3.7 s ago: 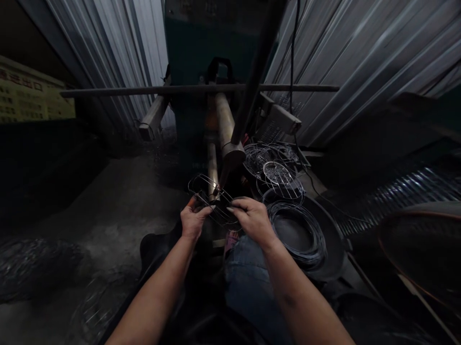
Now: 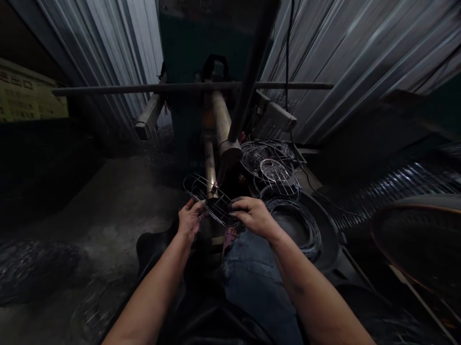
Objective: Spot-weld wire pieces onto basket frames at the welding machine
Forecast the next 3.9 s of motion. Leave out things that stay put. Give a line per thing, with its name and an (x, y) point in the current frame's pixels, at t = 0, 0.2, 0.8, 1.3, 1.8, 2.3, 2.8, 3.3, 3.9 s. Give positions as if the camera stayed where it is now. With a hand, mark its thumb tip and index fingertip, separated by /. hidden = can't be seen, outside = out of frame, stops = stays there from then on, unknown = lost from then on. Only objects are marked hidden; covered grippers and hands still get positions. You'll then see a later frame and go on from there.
left hand: (204, 202)/(199, 198) (205, 200)/(201, 199) (209, 203)/(207, 204) (199, 201)/(205, 206) (201, 200)/(207, 204) (204, 201)/(212, 208) unknown
right hand: (232, 213)/(228, 214) (230, 207)/(226, 207) (229, 203)/(226, 203) (230, 211)/(227, 211) (230, 206)/(226, 206) (228, 199)/(224, 196) (238, 205)/(236, 200) (228, 190)/(226, 190) (226, 189)/(226, 189)

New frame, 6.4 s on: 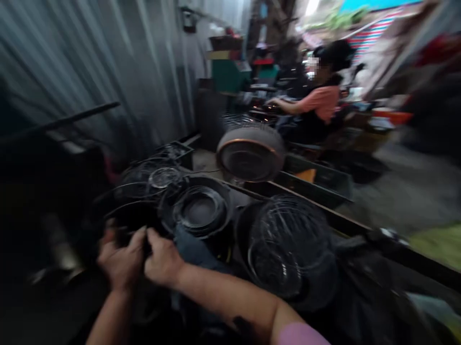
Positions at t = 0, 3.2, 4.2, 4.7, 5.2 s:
round wire basket frame: hidden outside (122, 344) outside outside

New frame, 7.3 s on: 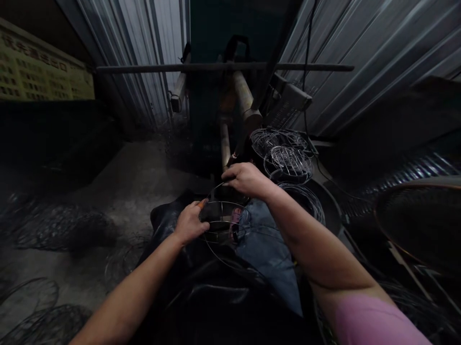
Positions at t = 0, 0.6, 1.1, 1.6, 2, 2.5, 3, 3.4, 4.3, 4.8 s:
round wire basket frame: (222, 222) (228, 193) (231, 175) (231, 167) (232, 166) (229, 169) (236, 175) (234, 171) (230, 169) (228, 174)
thin wire ring: (236, 223) (231, 187) (232, 167) (231, 160) (232, 158) (229, 162) (238, 170) (235, 166) (232, 164) (229, 169)
left hand: (206, 222)/(207, 199) (213, 191)/(219, 175) (214, 181)/(220, 172) (215, 173)/(219, 164) (215, 171)/(218, 161) (216, 175)/(213, 162) (237, 192)/(224, 170) (232, 187)/(220, 168) (231, 182)/(218, 167) (229, 181)/(214, 169)
right hand: (225, 184)/(219, 182) (246, 178)/(245, 178) (250, 167)/(251, 169) (247, 159)/(248, 162) (247, 156)/(248, 160) (252, 164)/(253, 162) (257, 182)/(258, 180) (250, 178)/(247, 178) (244, 170)/(240, 172) (248, 180)/(245, 180)

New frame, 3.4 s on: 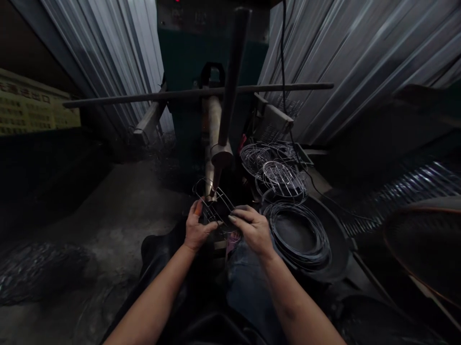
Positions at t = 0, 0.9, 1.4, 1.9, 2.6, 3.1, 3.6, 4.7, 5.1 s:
round wire basket frame: (218, 204) (213, 202) (211, 208) (211, 201) (212, 206) (207, 204) (212, 204) (211, 203) (217, 201)
thin wire ring: (219, 198) (215, 196) (212, 202) (212, 195) (213, 201) (208, 199) (213, 197) (212, 197) (218, 195)
left hand: (218, 220)/(204, 198) (217, 214)/(203, 197) (213, 215)/(199, 199) (211, 206)/(202, 198) (206, 207)/(203, 205) (202, 204)/(201, 203) (206, 202)/(206, 204) (200, 200)/(207, 207) (217, 220)/(203, 200)
right hand: (233, 217)/(230, 217) (227, 207)/(222, 208) (231, 219)/(228, 218) (225, 198)/(219, 200) (230, 213)/(226, 214) (224, 206)/(219, 209) (225, 199)/(221, 204) (223, 199)/(220, 204) (242, 223)/(241, 221)

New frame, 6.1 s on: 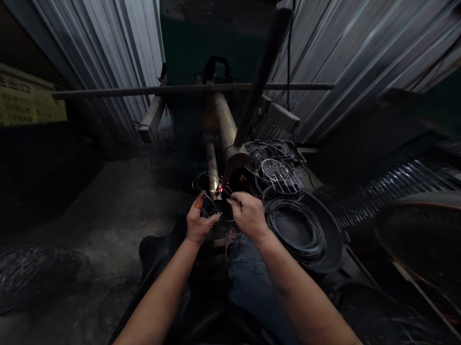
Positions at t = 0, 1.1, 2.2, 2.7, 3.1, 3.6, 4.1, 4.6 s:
left hand: (220, 214)/(207, 193) (216, 212)/(202, 193) (217, 206)/(202, 190) (219, 205)/(209, 194) (205, 201)/(200, 199) (205, 202)/(201, 201) (209, 200)/(204, 198) (208, 201)/(206, 205)
right hand: (233, 199)/(227, 201) (234, 214)/(231, 213) (233, 205)/(228, 207) (232, 199)/(227, 202) (240, 203)/(237, 195) (231, 206)/(228, 196) (234, 203)/(233, 193) (242, 197)/(241, 193)

